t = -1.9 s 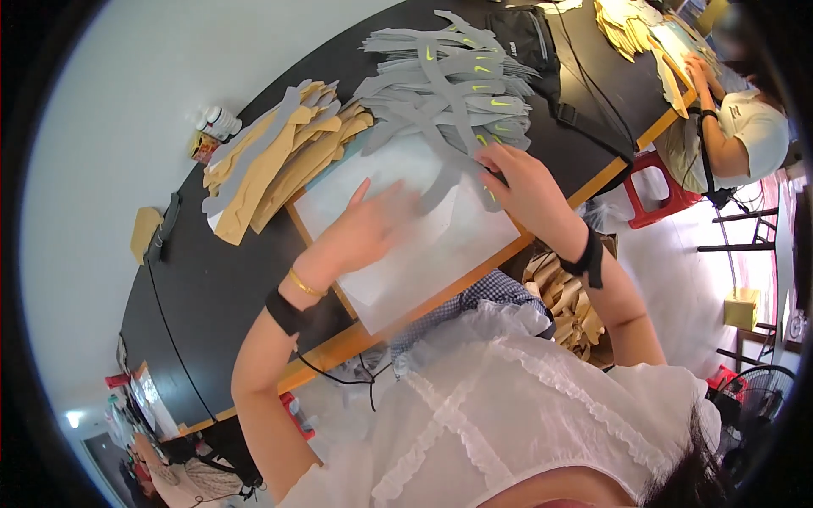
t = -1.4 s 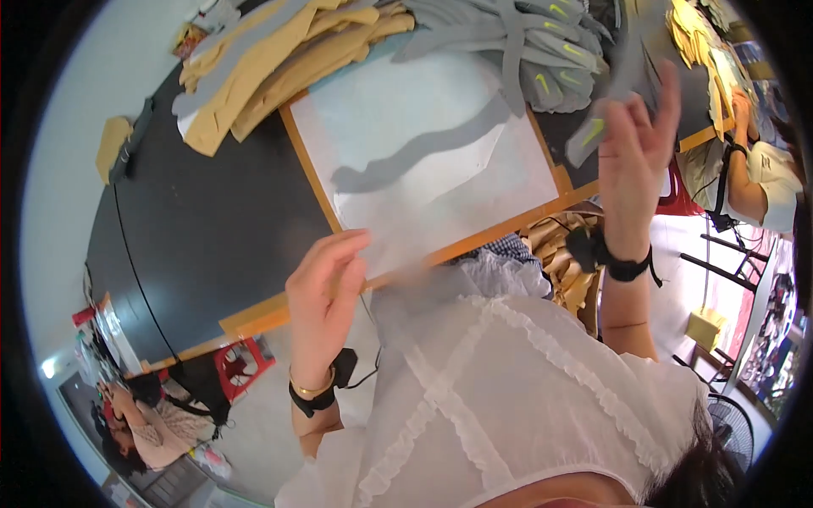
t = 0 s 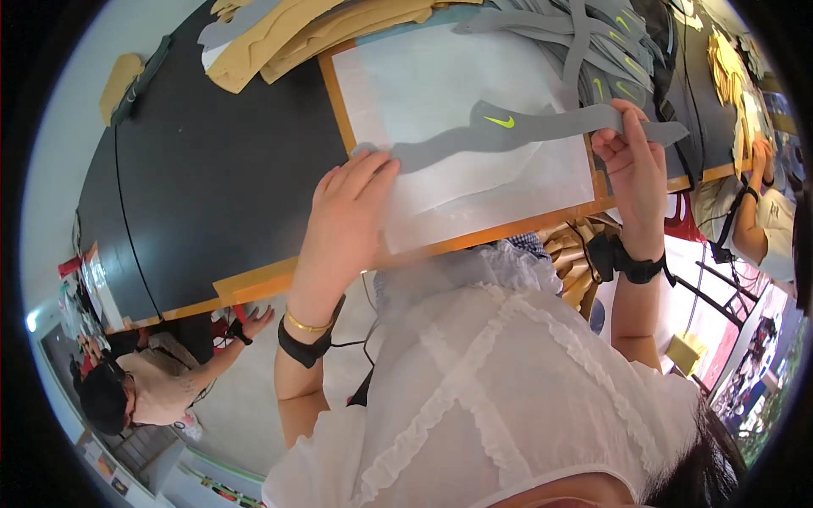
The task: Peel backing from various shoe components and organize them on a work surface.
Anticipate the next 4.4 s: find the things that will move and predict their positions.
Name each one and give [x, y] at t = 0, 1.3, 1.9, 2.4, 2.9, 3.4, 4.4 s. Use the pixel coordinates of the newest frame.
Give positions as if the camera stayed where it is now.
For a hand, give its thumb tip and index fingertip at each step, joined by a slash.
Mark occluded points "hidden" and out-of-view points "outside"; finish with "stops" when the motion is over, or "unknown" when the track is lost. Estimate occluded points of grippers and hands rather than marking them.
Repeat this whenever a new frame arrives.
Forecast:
gray wavy strip with yellow swoosh: [559, 124] [475, 176] [459, 165] [460, 170] [499, 179] [528, 232] [578, 228]
left hand: [375, 196]/[393, 167] [360, 205]/[352, 190] [355, 190]/[344, 178] [355, 192]/[342, 183] [365, 183]/[360, 148] [439, 225]/[421, 210] [406, 220]/[401, 223]
right hand: [633, 115]/[608, 102] [520, 178]/[513, 164] [527, 155]/[543, 147] [536, 169]/[545, 162] [621, 173]/[592, 180] [530, 266]/[511, 189] [518, 215]/[533, 212]

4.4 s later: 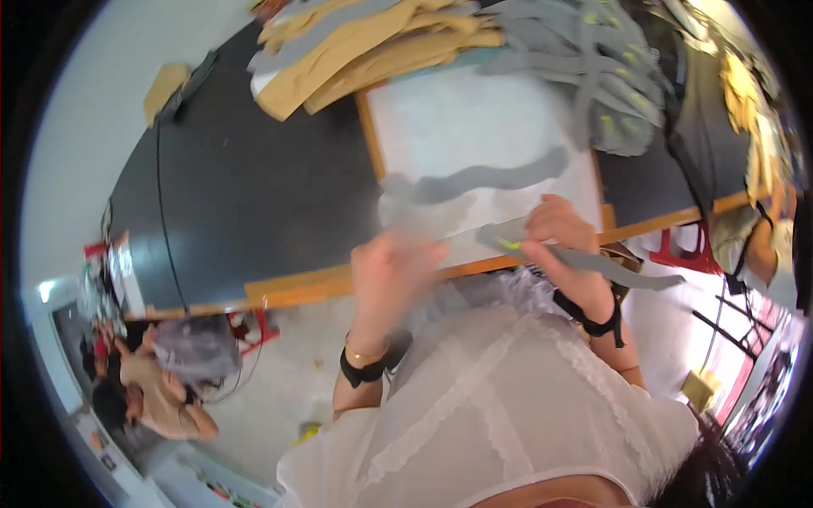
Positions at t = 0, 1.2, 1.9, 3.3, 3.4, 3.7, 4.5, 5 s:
gray wavy strip with yellow swoosh: [578, 259] [485, 220] [482, 209] [459, 230] [459, 231] [468, 204] [467, 200] [470, 212]
left hand: [424, 247]/[420, 250] [386, 235]/[381, 231] [383, 222]/[377, 213] [366, 235]/[362, 223] [371, 235]/[367, 224] [394, 217]/[387, 211] [382, 215]/[378, 207] [365, 239]/[368, 241]
right hand: [522, 246]/[536, 244] [437, 219]/[453, 216] [432, 210]/[451, 209] [527, 229]/[516, 210] [529, 223]/[519, 208] [536, 187]/[544, 184] [534, 188]/[541, 181] [559, 201]/[560, 196]

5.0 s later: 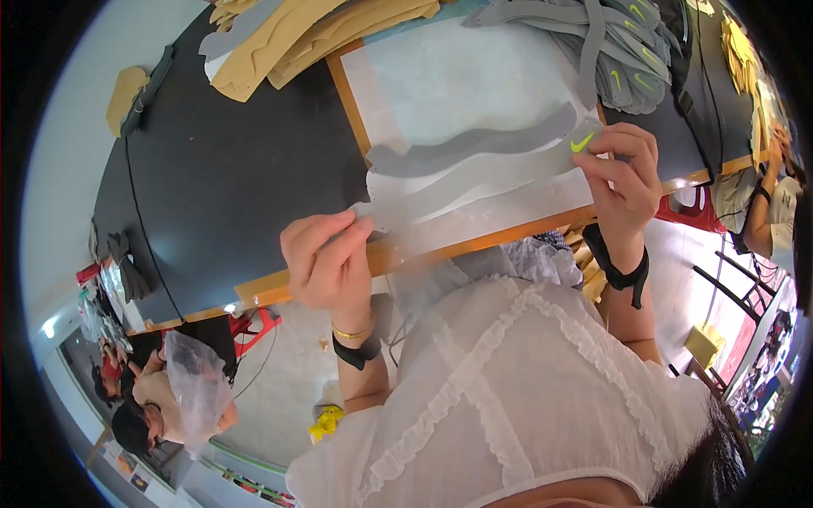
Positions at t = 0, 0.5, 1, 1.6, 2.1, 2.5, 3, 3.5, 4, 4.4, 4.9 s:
gray wavy strip with yellow swoosh: [476, 178] [479, 177] [489, 163] [491, 200] [479, 187] [486, 165] [538, 228] [490, 197] [483, 188] [524, 182] [536, 202]
left hand: [355, 219]/[359, 223] [341, 220]/[341, 215] [350, 204]/[340, 210] [371, 230]/[369, 238] [372, 208]/[369, 215] [363, 220]/[327, 182] [433, 251]/[430, 240] [375, 195]/[371, 193] [375, 187]/[368, 183] [422, 196]/[415, 188] [430, 214]/[421, 205]
right hand: [575, 161]/[578, 156] [578, 165]/[583, 155] [580, 160]/[590, 158] [570, 183]/[581, 184] [573, 176]/[580, 181] [507, 253]/[512, 234] [495, 254]/[491, 220] [437, 199]/[431, 179] [431, 216]/[420, 191] [484, 196]/[479, 187] [491, 203]/[484, 171]

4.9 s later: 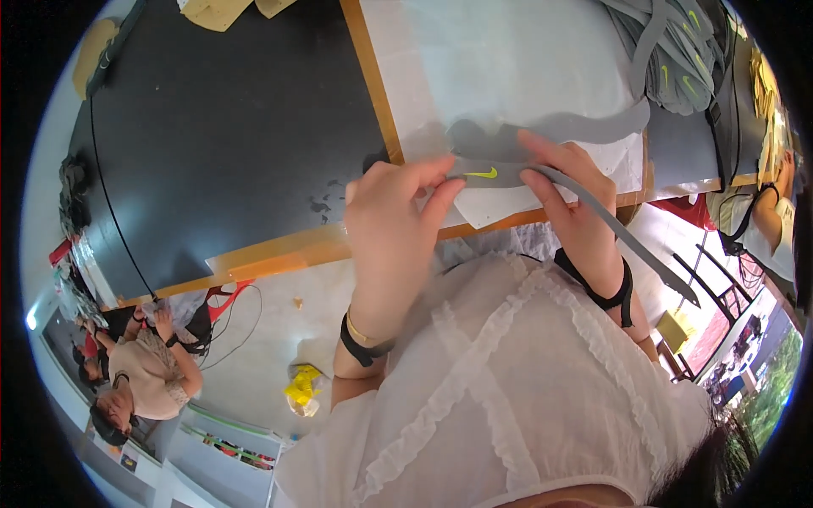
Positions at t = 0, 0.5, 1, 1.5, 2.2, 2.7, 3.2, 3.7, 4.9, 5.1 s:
gray wavy strip with yellow swoosh: [578, 189] [593, 207] [584, 174] [592, 227] [553, 143] [572, 163] [551, 143] [552, 142] [547, 146] [544, 144]
left hand: [453, 185]/[444, 174] [458, 205]/[444, 197] [432, 165]/[418, 167] [442, 181]/[428, 189] [430, 182]/[425, 193] [436, 182]/[430, 189] [434, 160]/[418, 165] stops
right hand: [524, 180]/[524, 144] [519, 196]/[535, 184] [506, 175]/[521, 171] [514, 212]/[530, 205] [586, 169]/[582, 172] [629, 154]/[607, 161] [601, 134]/[614, 141] [604, 140]/[624, 165] [616, 137]/[625, 154] [617, 135]/[629, 158]

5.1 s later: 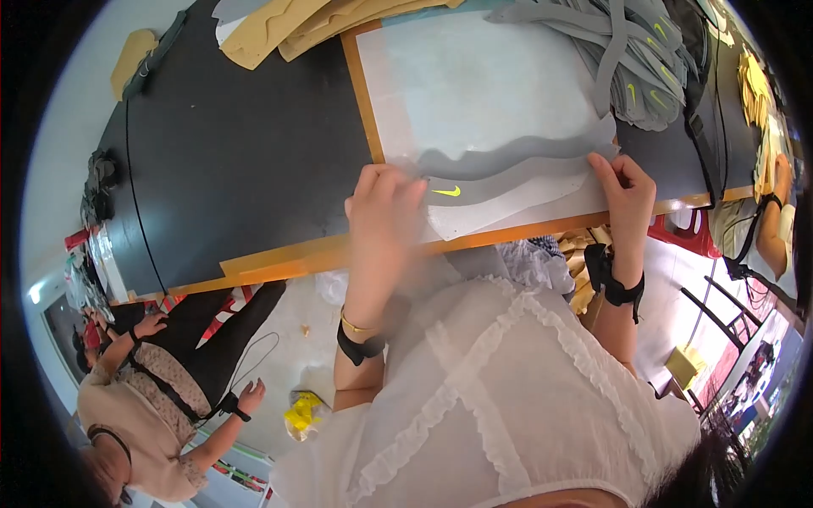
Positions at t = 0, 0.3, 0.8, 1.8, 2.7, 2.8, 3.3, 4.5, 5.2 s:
gray wavy strip with yellow swoosh: [518, 170] [517, 171] [518, 170] [526, 162] [525, 167] [528, 168] [525, 167] [527, 170] [499, 159]
left hand: [417, 181]/[403, 188] [419, 182]/[404, 189] [420, 180]/[404, 188] [416, 175]/[404, 180] [415, 190]/[408, 183] [414, 185]/[403, 186] [416, 184]/[404, 186] [412, 187]/[401, 190] outside/[485, 1]

